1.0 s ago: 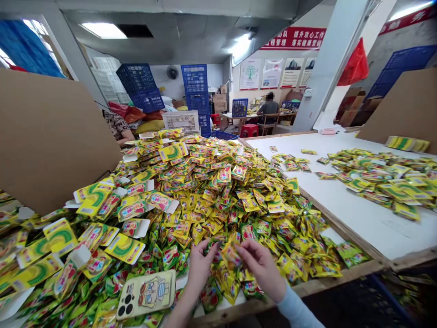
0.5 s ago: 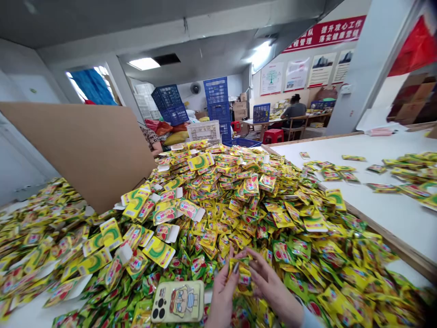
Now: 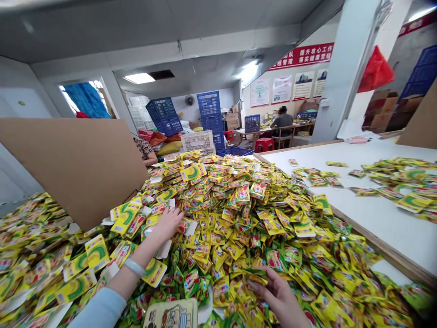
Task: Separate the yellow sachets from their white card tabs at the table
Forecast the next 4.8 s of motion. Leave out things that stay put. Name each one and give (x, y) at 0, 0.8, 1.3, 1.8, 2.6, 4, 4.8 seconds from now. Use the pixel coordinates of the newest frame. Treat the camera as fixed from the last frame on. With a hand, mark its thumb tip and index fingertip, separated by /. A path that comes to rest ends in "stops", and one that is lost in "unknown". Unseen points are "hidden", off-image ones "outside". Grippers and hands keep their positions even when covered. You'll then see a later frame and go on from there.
yellow sachet bunch: (256, 276) (254, 274) (238, 313) hidden hidden hidden hidden
small yellow carton with white flap: (184, 225) (211, 286) (229, 314) outside hidden hidden hidden
small yellow carton with white flap: hidden (189, 222) (189, 222) (189, 222) (189, 222) (199, 281) outside
green and yellow sachet bunch: hidden hidden hidden hidden hidden (251, 269) (240, 321)
left hand: (177, 224)/(187, 213) (218, 282)/(218, 274) outside/(253, 311) outside/(256, 295) (232, 274)/(232, 272) (198, 267)/(199, 261) outside/(240, 294)
right hand: (255, 281)/(250, 272) (254, 271)/(252, 262) (246, 323)/(232, 313) outside (273, 263)/(270, 259) (249, 269)/(251, 264) (240, 310)/(239, 315)

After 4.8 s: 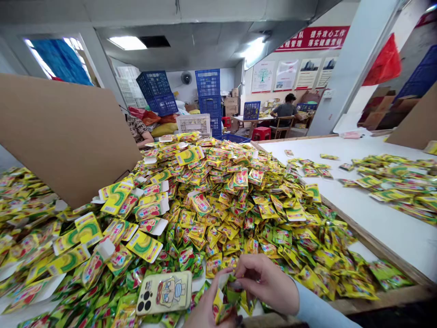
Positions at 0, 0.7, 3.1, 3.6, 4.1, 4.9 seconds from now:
small yellow carton with white flap: (221, 300) (366, 210) hidden hidden hidden hidden
small yellow carton with white flap: hidden hidden (219, 270) (225, 294) hidden hidden
yellow sachet bunch: hidden hidden (249, 267) (240, 272) hidden hidden
left hand: (232, 317)/(234, 268) (244, 270)/(242, 254) (237, 281)/(219, 249) outside/(237, 309) unknown
right hand: (235, 282)/(234, 286) (346, 231)/(345, 218) (249, 263)/(243, 255) (237, 281)/(233, 279) unknown

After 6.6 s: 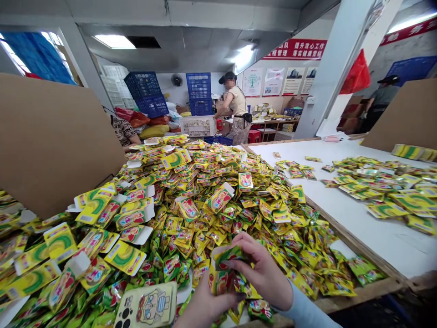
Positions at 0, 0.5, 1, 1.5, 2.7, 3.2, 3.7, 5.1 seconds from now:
green and yellow sachet bunch: (232, 258) (238, 304) hidden hidden hidden hidden hidden hidden
small yellow carton with white flap: (219, 274) (227, 301) (274, 213) hidden hidden hidden hidden hidden
small yellow carton with white flap: (221, 198) (221, 198) (221, 198) (221, 198) (208, 284) (215, 288) (218, 293) outside
green and yellow sachet bunch: hidden hidden hidden (218, 260) (233, 238) (222, 270) (225, 290) hidden
left hand: (243, 296)/(238, 273) (244, 327)/(247, 280) (215, 240)/(221, 236) (205, 247)/(204, 256) (221, 275)/(220, 261) (227, 308)/(227, 263) (227, 322)/(234, 273) outside/(241, 266)
right hand: (227, 260)/(226, 260) (240, 298)/(235, 308) (270, 212)/(270, 206) (224, 248)/(232, 253) (230, 246)/(230, 237) (225, 279)/(214, 268) (228, 282)/(223, 286) outside/(238, 319)

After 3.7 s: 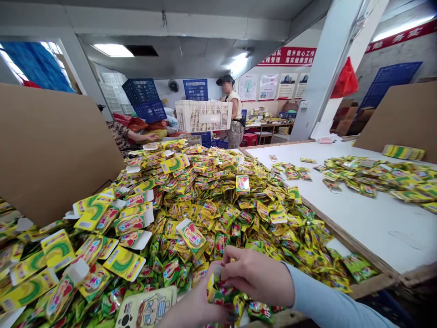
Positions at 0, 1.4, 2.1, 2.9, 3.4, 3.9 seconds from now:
small yellow carton with white flap: (216, 286) (235, 326) (341, 179) hidden hidden hidden
left hand: (227, 322)/(233, 273) outside/(240, 267) (324, 323)/(317, 298) unknown
right hand: (227, 282)/(223, 287) outside/(237, 318) (328, 183)/(336, 173) (224, 213)/(235, 209) (237, 220)/(239, 224) (249, 225)/(245, 227)

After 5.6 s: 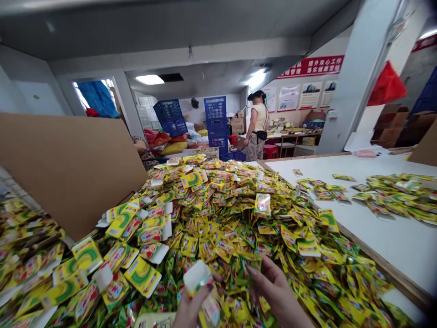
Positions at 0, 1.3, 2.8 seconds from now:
right hand: (247, 272)/(245, 264) (331, 239)/(335, 224) (279, 279)/(275, 274)

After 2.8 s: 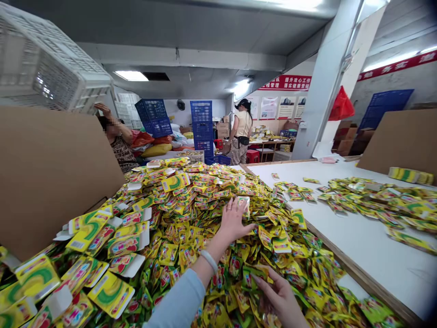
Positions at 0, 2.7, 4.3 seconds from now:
small yellow carton with white flap: (242, 207) (263, 286) hidden
left hand: (252, 222)/(246, 201) (249, 312)/(243, 275) (201, 256)/(202, 254)
right hand: (255, 276)/(253, 272) (286, 284)/(282, 297) (212, 266)/(218, 268)

